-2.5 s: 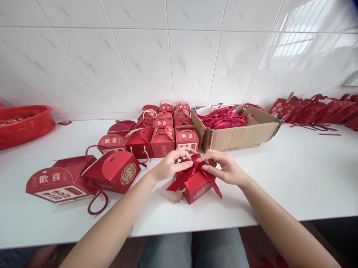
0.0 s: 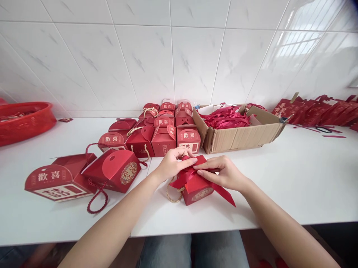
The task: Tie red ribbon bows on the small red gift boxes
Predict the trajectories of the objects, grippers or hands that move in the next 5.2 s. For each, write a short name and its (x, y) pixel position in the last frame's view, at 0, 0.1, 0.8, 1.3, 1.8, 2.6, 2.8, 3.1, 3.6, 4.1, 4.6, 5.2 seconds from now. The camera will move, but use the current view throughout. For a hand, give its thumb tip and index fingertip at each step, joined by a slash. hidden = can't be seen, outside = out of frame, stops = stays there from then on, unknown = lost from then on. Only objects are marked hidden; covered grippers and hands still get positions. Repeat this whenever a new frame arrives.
red gift box with ribbon bow and gold cord: (195, 182) (195, 182) (195, 184) (195, 190) (196, 189) (196, 189) (197, 190) (196, 192) (312, 157) (338, 133) stops
red gift box with red cord handle: (114, 170) (114, 170) (114, 170) (114, 170) (114, 170) (114, 170) (114, 170) (114, 170) (114, 170) (114, 170) (116, 171) (153, 177)
left hand: (197, 160)/(183, 164) (197, 160)/(182, 164) (195, 156)/(188, 165) (197, 162)/(184, 168) (198, 163)/(185, 168) (198, 156)/(190, 168) (195, 152)/(191, 161) (178, 140)/(180, 146) (182, 144)/(182, 148) (203, 169)/(197, 158) (124, 182)/(113, 163) (141, 188)/(136, 167)
right hand: (200, 172)/(192, 169) (200, 173)/(192, 173) (204, 165)/(197, 166) (197, 170)/(200, 171) (196, 175)/(203, 182) (211, 161)/(207, 167) (231, 182)/(208, 153) (217, 217)/(201, 161) (298, 183)/(347, 188) (290, 186)/(294, 183) unknown

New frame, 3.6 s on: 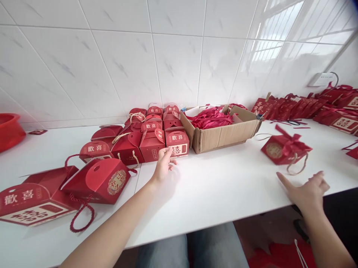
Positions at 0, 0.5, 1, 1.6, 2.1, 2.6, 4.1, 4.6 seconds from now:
red gift box with ribbon bow and gold cord: (284, 148) (299, 126) (299, 126) (299, 126) (299, 126) (299, 126) hidden hidden
red gift box with red cord handle: (101, 181) (101, 181) (102, 182) (143, 183) (181, 176) (181, 172) (181, 165) (179, 168)
left hand: (171, 147)/(172, 151) (193, 169)/(187, 159) (112, 193)/(98, 174) (131, 196)/(124, 175) (172, 180)/(175, 158) (186, 178)/(181, 154) (165, 192)/(177, 154) (168, 195)/(179, 162)
right hand: (278, 173)/(314, 171) (272, 176)/(275, 172) unknown

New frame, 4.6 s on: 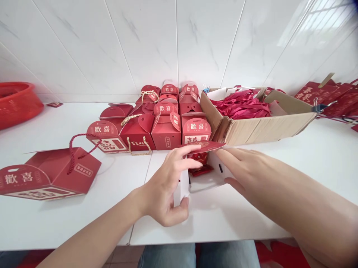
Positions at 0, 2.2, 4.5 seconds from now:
red and white candy packet: (199, 159) (212, 191) (212, 164)
left hand: (184, 200)/(206, 165) (180, 196)/(199, 144) unknown
right hand: (239, 174)/(224, 172) (229, 201)/(225, 218) (221, 159)/(211, 155)

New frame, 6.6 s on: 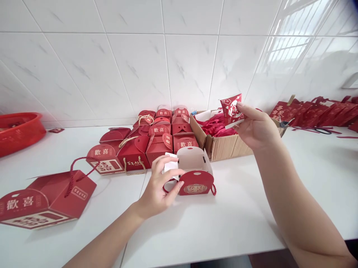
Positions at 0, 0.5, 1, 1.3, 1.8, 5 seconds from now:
red gift box with red cord handle: (193, 173) (192, 172) (191, 174) (189, 186) (192, 185) (187, 176)
red and white candy packet: (232, 109) (210, 146) (187, 183) (187, 183) (187, 183) hidden
left hand: (179, 181)/(185, 177) (181, 181)/(191, 185) (181, 184)/(189, 188) (176, 190)/(179, 197) (175, 196)/(181, 198) (179, 182)/(171, 154)

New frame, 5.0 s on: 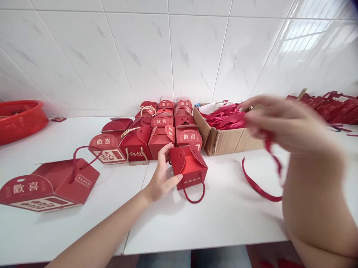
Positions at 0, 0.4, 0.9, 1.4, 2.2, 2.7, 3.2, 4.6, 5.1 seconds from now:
red gift box with red cord handle: (189, 167) (189, 168) (191, 168) (192, 169) (193, 176) (195, 175) (195, 174) (192, 180) (193, 181)
long red satin ribbon: (267, 175) (244, 185) (244, 185) (243, 188) (239, 192) (242, 192) (267, 162) (206, 178) (206, 180)
left hand: (182, 173)/(174, 145) (182, 175)/(176, 146) (183, 177)/(177, 148) (184, 179)/(179, 149) (183, 189)/(183, 152) (183, 188)/(182, 152) (191, 181)/(185, 151) (179, 177)/(179, 152) (179, 178)/(179, 151)
right hand: (238, 117)/(232, 115) (204, 142)/(205, 141) (203, 141)/(204, 140) (203, 154)/(188, 141) (211, 171)/(211, 162) (221, 166)/(216, 164) (278, 104)/(260, 102) (182, 157)/(185, 153) (182, 163)/(181, 161)

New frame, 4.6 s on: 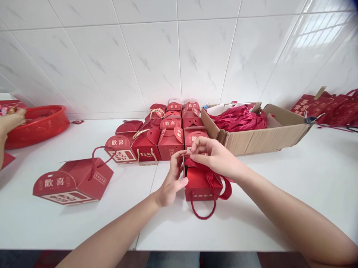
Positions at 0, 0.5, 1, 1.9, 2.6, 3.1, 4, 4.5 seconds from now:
red gift box with red cord handle: (201, 181) (202, 182) (202, 182) (171, 186) (171, 198) (202, 213) (230, 226) (224, 216)
long red satin ribbon: (215, 179) (215, 182) (216, 184) (192, 171) (185, 175) (230, 180) (263, 166) (254, 157)
left hand: (188, 178)/(188, 153) (189, 179)/(188, 152) (183, 166)/(182, 175) (153, 124)/(150, 132) (95, 64)/(82, 74) outside/(113, 24) unknown
right hand: (192, 158)/(194, 154) (191, 164)/(190, 162) (191, 160)/(191, 158) (232, 163)/(231, 165) (253, 166)/(237, 166) outside/(289, 128) (341, 64)/(316, 102) (321, 55)/(299, 69)

